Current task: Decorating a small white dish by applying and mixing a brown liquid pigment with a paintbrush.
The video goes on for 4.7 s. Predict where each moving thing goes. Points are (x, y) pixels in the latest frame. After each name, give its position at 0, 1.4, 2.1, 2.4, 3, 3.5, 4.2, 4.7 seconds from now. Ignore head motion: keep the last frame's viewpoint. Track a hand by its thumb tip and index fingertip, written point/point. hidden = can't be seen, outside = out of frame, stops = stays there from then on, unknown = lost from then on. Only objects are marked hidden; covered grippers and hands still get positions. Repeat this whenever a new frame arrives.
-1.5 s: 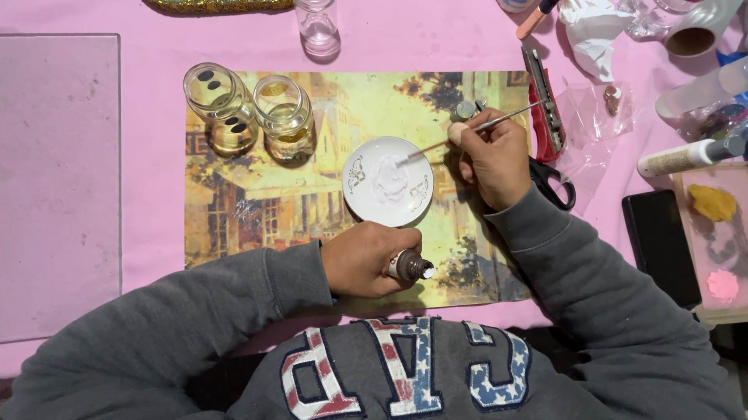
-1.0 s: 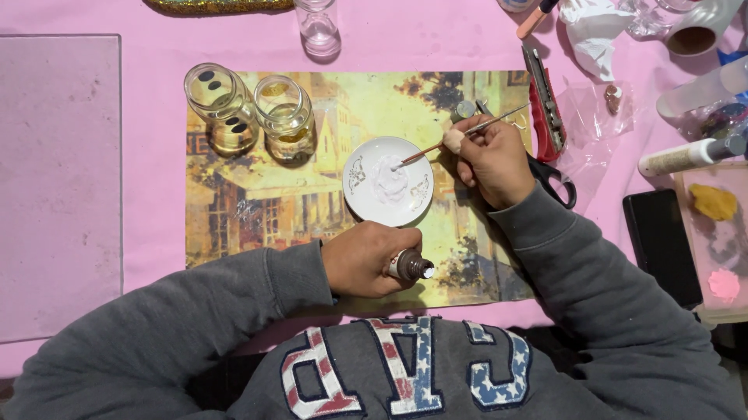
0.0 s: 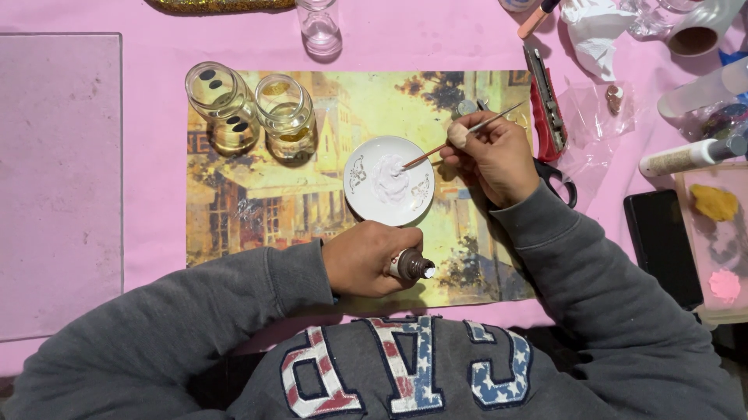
thin wooden paintbrush: (460, 138) (463, 157) (476, 167) (466, 179) (468, 174) (467, 181) (466, 180) (471, 168)
right hand: (449, 130)/(452, 129) (443, 158)/(435, 161) (452, 172)/(439, 176) (440, 180)/(430, 185) (443, 177)/(430, 175) (447, 186)/(434, 183) (448, 180)/(440, 189) (454, 169)/(444, 175)

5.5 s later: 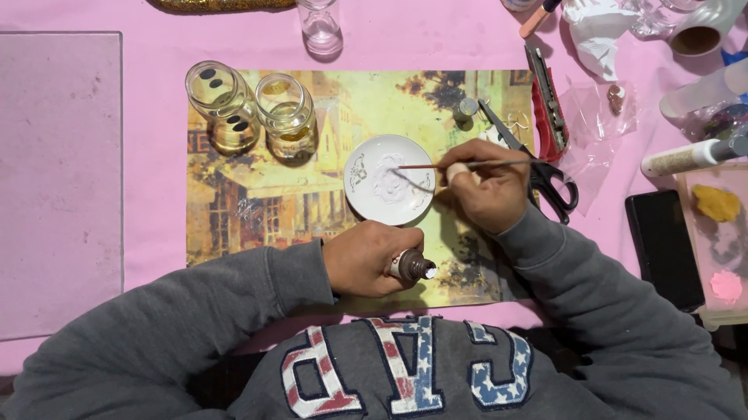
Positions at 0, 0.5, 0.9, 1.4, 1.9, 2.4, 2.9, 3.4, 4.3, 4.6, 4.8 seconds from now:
thin wooden paintbrush: (470, 163) (467, 162) (468, 166) (473, 163) (480, 155) (482, 157) (474, 157) (459, 166) (472, 165) (480, 158) (482, 150)
right hand: (448, 167)/(436, 171) (450, 161)/(438, 166) (453, 168)/(443, 170) (457, 163)/(449, 167) (466, 154)/(456, 160) (465, 155)/(457, 160) (454, 157)/(446, 161) (443, 165)/(435, 166) (458, 165)/(448, 170) (464, 158)/(453, 161) (471, 149)/(460, 152)

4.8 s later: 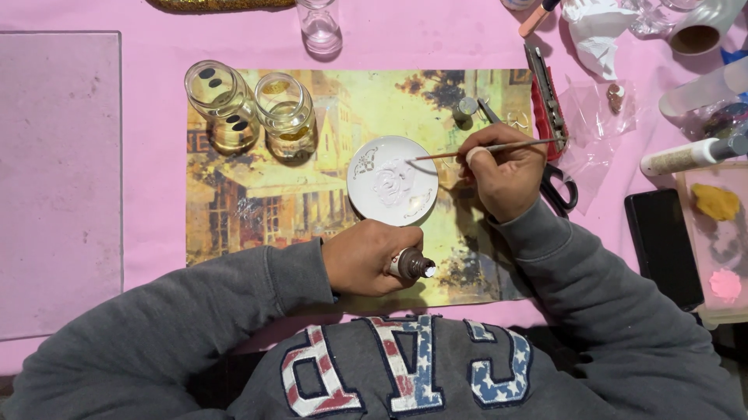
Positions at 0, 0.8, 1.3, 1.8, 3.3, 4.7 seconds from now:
thin wooden paintbrush: (482, 149) (490, 151) (466, 136) (460, 140) (475, 124) (469, 127)
right hand: (471, 148)/(460, 152) (475, 151)/(467, 155) (458, 136)/(452, 142) (459, 139)/(451, 139) (466, 122)/(464, 118) (457, 128)/(459, 127)

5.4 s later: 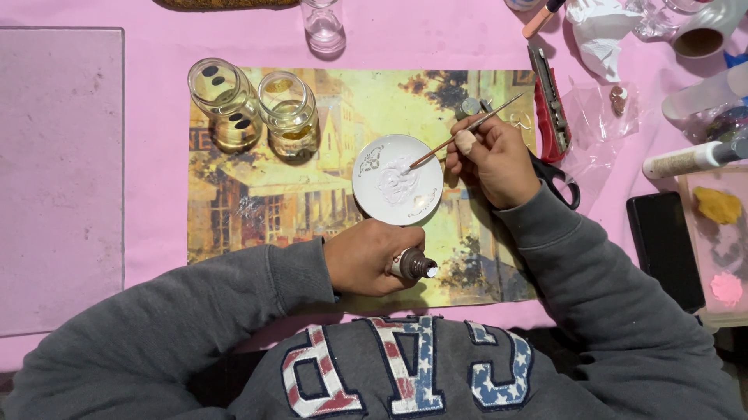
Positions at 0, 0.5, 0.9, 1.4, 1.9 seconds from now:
thin wooden paintbrush: (462, 133) (475, 130) (472, 129) (473, 126) (476, 123)
right hand: (455, 132)/(452, 131) (463, 122)/(465, 125) (457, 134)/(455, 128) (468, 124)/(466, 119) (466, 124)/(466, 122)

